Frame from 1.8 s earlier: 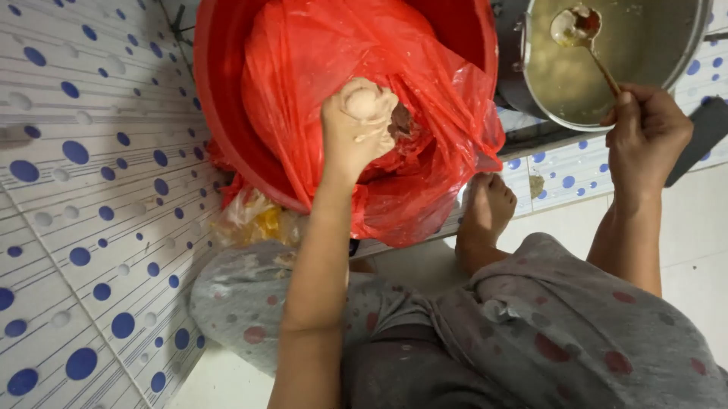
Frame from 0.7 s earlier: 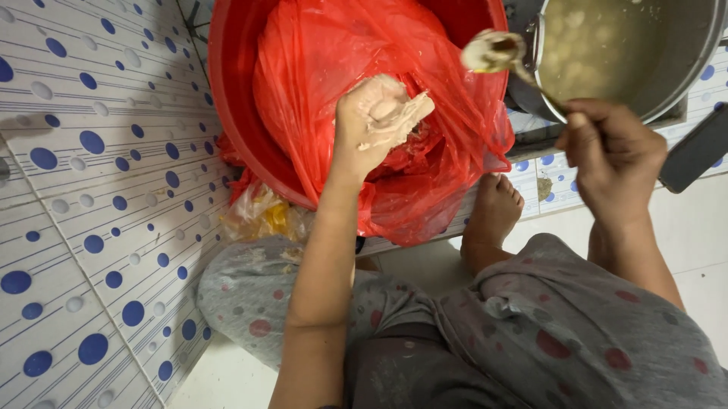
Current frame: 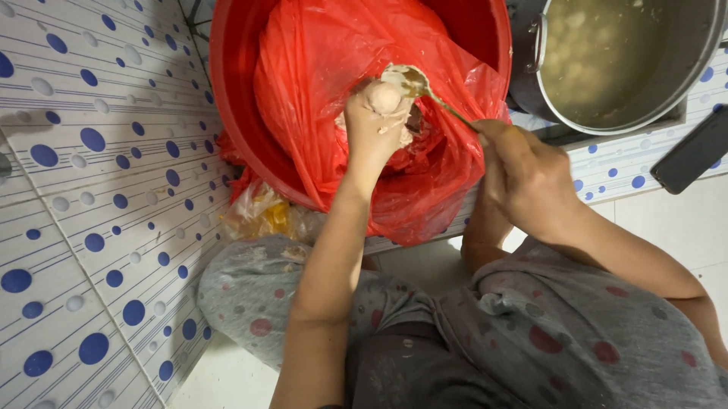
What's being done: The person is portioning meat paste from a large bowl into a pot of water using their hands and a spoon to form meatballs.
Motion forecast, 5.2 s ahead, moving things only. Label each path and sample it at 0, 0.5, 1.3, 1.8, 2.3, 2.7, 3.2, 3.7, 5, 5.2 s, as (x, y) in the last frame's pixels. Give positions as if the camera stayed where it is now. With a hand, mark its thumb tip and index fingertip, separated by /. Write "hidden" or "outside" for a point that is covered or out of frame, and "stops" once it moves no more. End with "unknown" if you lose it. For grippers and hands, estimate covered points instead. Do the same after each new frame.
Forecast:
gold metal spoon: (435, 99) (514, 99) (449, 127) (447, 148) (471, 118) (472, 116) (467, 117) (481, 97) (611, 71) (645, 34)
meatball: (384, 98) (485, 73) hidden hidden hidden hidden hidden hidden hidden hidden
meatball: hidden hidden hidden hidden hidden (389, 92) (388, 98) hidden (594, 58) hidden
left hand: (408, 102)/(402, 94) (400, 91)/(394, 102) (412, 93)/(398, 89) (387, 80)/(381, 84) (377, 61)/(394, 87) (423, 87)/(406, 96) (429, 103)/(408, 98) (418, 101)/(407, 83) (409, 103)/(409, 107) (420, 105)/(401, 116)
right hand: (490, 142)/(483, 122) (553, 131)/(547, 127) (494, 149)/(486, 145) (488, 164)/(480, 165) (514, 148)/(504, 144) (514, 145)/(505, 138) (512, 145)/(502, 140) (527, 133)/(517, 125) (629, 107)/(623, 102) (650, 83)/(642, 75)

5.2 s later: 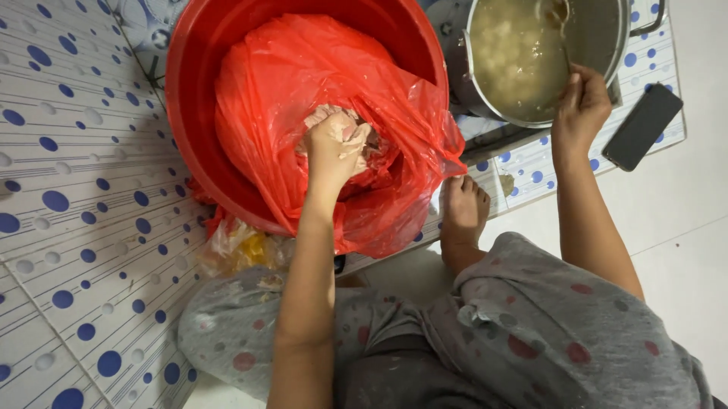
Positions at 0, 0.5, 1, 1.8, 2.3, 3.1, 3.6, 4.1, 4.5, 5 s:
gold metal spoon: (562, 34) (402, 163) (401, 162) (420, 130) (419, 129) (390, 121) (410, 136) (555, 70) (488, 76) (401, 168)
handful of meat paste: (344, 136) (357, 138) (325, 137) (336, 138) (339, 134) (345, 142) (347, 141) (349, 138) (346, 136) (361, 145)
meatball: hidden hidden hidden (336, 130) (339, 129) (348, 133) (383, 129) (539, 70) hidden hidden
left hand: (366, 128)/(348, 142) (394, 138)/(390, 128) (343, 119)/(336, 123) (368, 124)/(348, 144) (369, 130)/(359, 129) (383, 133)/(363, 130) (367, 132)/(361, 123) (366, 128)/(357, 141) (363, 112)/(349, 134) (392, 135)/(398, 128)
right hand: (575, 78)/(568, 71) (441, 161)/(433, 168) (448, 172)/(438, 171) (458, 155)/(449, 149) (459, 154)/(449, 148) (442, 152)/(432, 142) (457, 151)/(448, 150) (572, 96)/(571, 90) (521, 108)/(514, 114) (439, 165)/(430, 166)

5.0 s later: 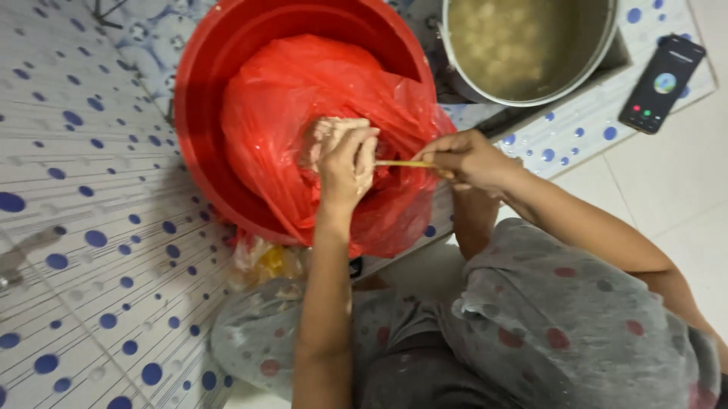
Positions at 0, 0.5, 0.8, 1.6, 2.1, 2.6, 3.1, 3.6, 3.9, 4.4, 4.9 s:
gold metal spoon: (392, 164) (427, 108) (433, 93) (434, 87) (430, 88) (370, 117) (371, 148) (513, 41) (511, 10) (376, 145) (378, 147)
handful of meat paste: (347, 148) (317, 143) (325, 144) (319, 142) (319, 145) (329, 149) (338, 153) (331, 141) (327, 143) stops
meatball: hidden hidden hidden hidden (316, 136) (329, 142) (342, 146) (490, 36) hidden hidden hidden
left hand: (375, 133)/(379, 126) (323, 120)/(318, 122) (353, 135)/(336, 137) (333, 124)/(340, 130) (353, 130)/(330, 146) (360, 139)/(346, 141) (364, 148)/(349, 143) (347, 138)/(346, 137) (343, 136)/(340, 142) (345, 147)/(330, 124) (336, 130)/(327, 126)
right hand: (429, 155)/(421, 158) (478, 123)/(466, 116) (482, 118)/(469, 114) (483, 112)/(470, 108) (480, 112)/(469, 107) (426, 134)/(410, 129) (420, 153)/(407, 152) (540, 66)/(534, 61) (532, 57)/(528, 47) (423, 161)/(409, 157) (422, 161)/(410, 158)

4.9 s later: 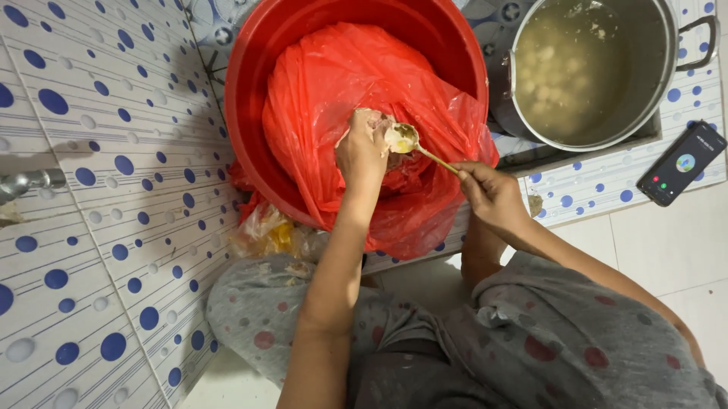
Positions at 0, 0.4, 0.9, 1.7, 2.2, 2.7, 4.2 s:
gold metal spoon: (423, 151) (425, 144) (466, 114) (535, 110) (548, 117) (513, 117) (504, 119)
left hand: (383, 124)/(374, 118) (378, 118)/(376, 118) (383, 133)/(374, 133) (360, 151)/(354, 142) (366, 158)/(361, 147) (379, 145)/(374, 144) (384, 124)/(388, 136)
right hand: (463, 176)/(452, 170) (469, 168)/(456, 160) (501, 148)/(487, 130) (562, 156)/(558, 140) (573, 164)/(569, 148) (545, 157)/(537, 143) (534, 158)/(527, 146)

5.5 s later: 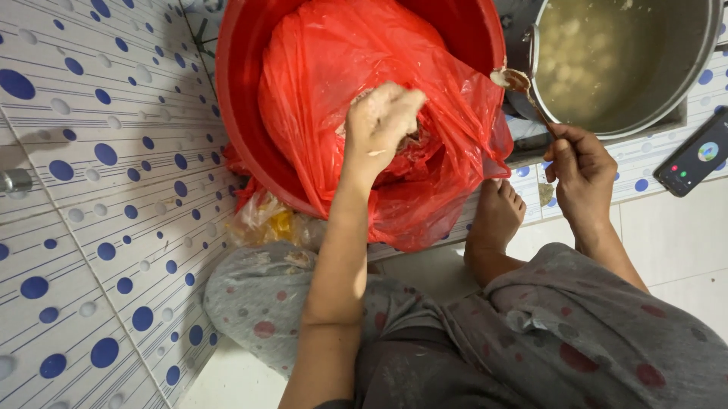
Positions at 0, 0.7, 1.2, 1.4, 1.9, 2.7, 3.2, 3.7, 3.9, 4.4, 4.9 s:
gold metal spoon: (531, 100) (509, 100) (451, 109) (445, 120) (598, 94) (628, 102) (622, 93) (604, 94) (603, 94) (595, 88) (598, 83)
handful of meat paste: (387, 114) (398, 111) (399, 122) (395, 126) (379, 123) (367, 118) (385, 118) (365, 101) (374, 102) (391, 109) (388, 116)
meatball: hidden hidden (403, 116) (413, 115) (576, 69) hidden hidden hidden hidden hidden hidden
left hand: (416, 100)/(418, 108) (427, 114)/(421, 100) (451, 115)/(429, 122) (428, 119)/(414, 115) (393, 133)/(387, 117) (372, 126)/(370, 124) (399, 137)/(403, 104) (379, 78)/(363, 46) (392, 81)/(378, 82) (419, 100)/(413, 94) (403, 102)/(400, 115)
right hand: (559, 142)/(553, 129) (551, 146)/(542, 131) (506, 150)/(496, 137) (492, 154)/(481, 145) (619, 131)/(613, 125) (654, 131)/(650, 127) (652, 131)/(643, 125) (637, 131)/(625, 124) (636, 132)/(626, 123) (631, 127)/(621, 118) (631, 119)/(621, 115)

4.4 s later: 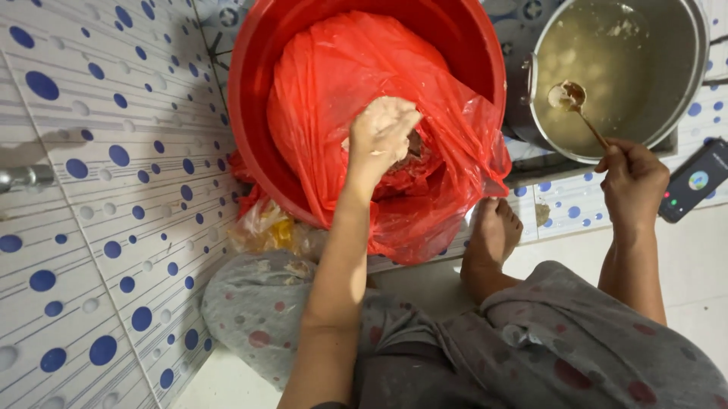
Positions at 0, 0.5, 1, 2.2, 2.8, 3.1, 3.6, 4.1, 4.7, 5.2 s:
gold metal spoon: (581, 114) (584, 109) (584, 105) (454, 114) (435, 153) (578, 101) (562, 92) (437, 159) (510, 131) (525, 120)
handful of meat paste: (387, 125) (383, 131) (386, 131) (390, 135) (381, 141) (382, 134) (387, 136) (399, 133) (377, 129) (395, 135)
meatball: hidden hidden (386, 121) (390, 127) (408, 145) (557, 81) hidden hidden hidden hidden
left hand: (413, 117)/(408, 111) (397, 119)/(394, 131) (424, 131)/(393, 138) (420, 134)/(407, 127) (405, 140)/(399, 133) (402, 132)/(397, 128) (410, 123)/(395, 128) (420, 125)/(429, 124) (389, 108)/(379, 109) (418, 119)/(414, 125)
right hand: (615, 152)/(605, 143) (615, 144)/(606, 140) (615, 142)/(609, 137) (513, 155)/(495, 142) (484, 173)/(472, 169) (601, 139)/(592, 136) (582, 133)/(580, 130) (480, 171)/(470, 170) (555, 161)/(544, 154) (566, 153)/(559, 149)

